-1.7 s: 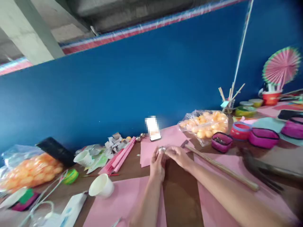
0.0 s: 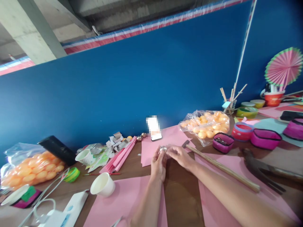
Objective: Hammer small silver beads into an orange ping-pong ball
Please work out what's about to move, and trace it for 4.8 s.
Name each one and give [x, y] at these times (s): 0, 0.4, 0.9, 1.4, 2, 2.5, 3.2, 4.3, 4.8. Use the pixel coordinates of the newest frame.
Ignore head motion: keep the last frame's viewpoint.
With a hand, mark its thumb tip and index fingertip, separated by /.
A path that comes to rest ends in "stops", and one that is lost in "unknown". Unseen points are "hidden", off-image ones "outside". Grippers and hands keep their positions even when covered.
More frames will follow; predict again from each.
orange ping-pong ball studded with silver beads: [163, 150] [163, 150] [163, 150] [163, 151] [163, 150] [164, 151] [164, 151] [156, 149] [156, 149]
left hand: [162, 151]/[160, 145] [163, 151]/[160, 145] [163, 151]/[160, 145] [164, 151]/[160, 145] [163, 151]/[161, 146] [164, 152]/[162, 146] [165, 151]/[166, 146] [154, 150]/[156, 148] [153, 150]/[156, 148]
right hand: [168, 152]/[166, 154] [167, 152]/[166, 155] [168, 152]/[168, 154] [168, 152]/[168, 154] [167, 152]/[165, 147] [168, 151]/[165, 147] [168, 152]/[166, 147] [175, 144]/[172, 141] [172, 150]/[169, 151]

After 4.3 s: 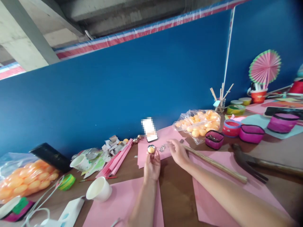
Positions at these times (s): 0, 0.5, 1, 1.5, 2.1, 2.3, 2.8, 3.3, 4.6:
right hand: [169, 144]/[167, 141] [167, 149]/[165, 151] [168, 149]/[162, 147] [165, 153]/[163, 154] [166, 152]/[163, 152] [166, 151]/[163, 152] [166, 151]/[164, 152] [167, 151]/[162, 150] [165, 152]/[164, 152]

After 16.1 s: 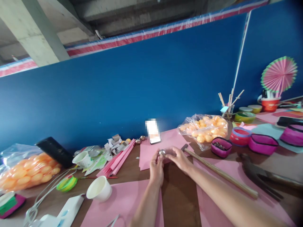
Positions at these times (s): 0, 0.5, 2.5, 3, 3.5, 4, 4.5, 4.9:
small hammer with light wooden handle: [216, 170] [216, 170] [207, 166] [196, 168] [190, 174] [189, 174] [193, 172] [191, 177]
right hand: [167, 155]/[165, 151] [166, 155]/[163, 150] [205, 162]/[201, 161] [198, 166]/[188, 156] [190, 169]/[179, 160] [188, 168]/[177, 160] [187, 159]/[181, 151] [185, 164]/[180, 155]

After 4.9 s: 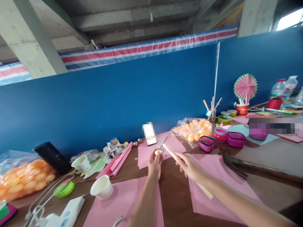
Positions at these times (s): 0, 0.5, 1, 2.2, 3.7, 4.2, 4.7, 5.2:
small hammer with light wooden handle: [183, 165] [184, 161] [183, 163] [182, 167] [183, 166] [184, 166] [184, 163] [187, 152]
right hand: [178, 158]/[174, 151] [180, 157]/[175, 151] [180, 159]/[173, 153] [179, 161]/[174, 154] [180, 162]/[174, 154] [180, 161]/[174, 154] [181, 159]/[175, 152] [187, 153]/[179, 143]

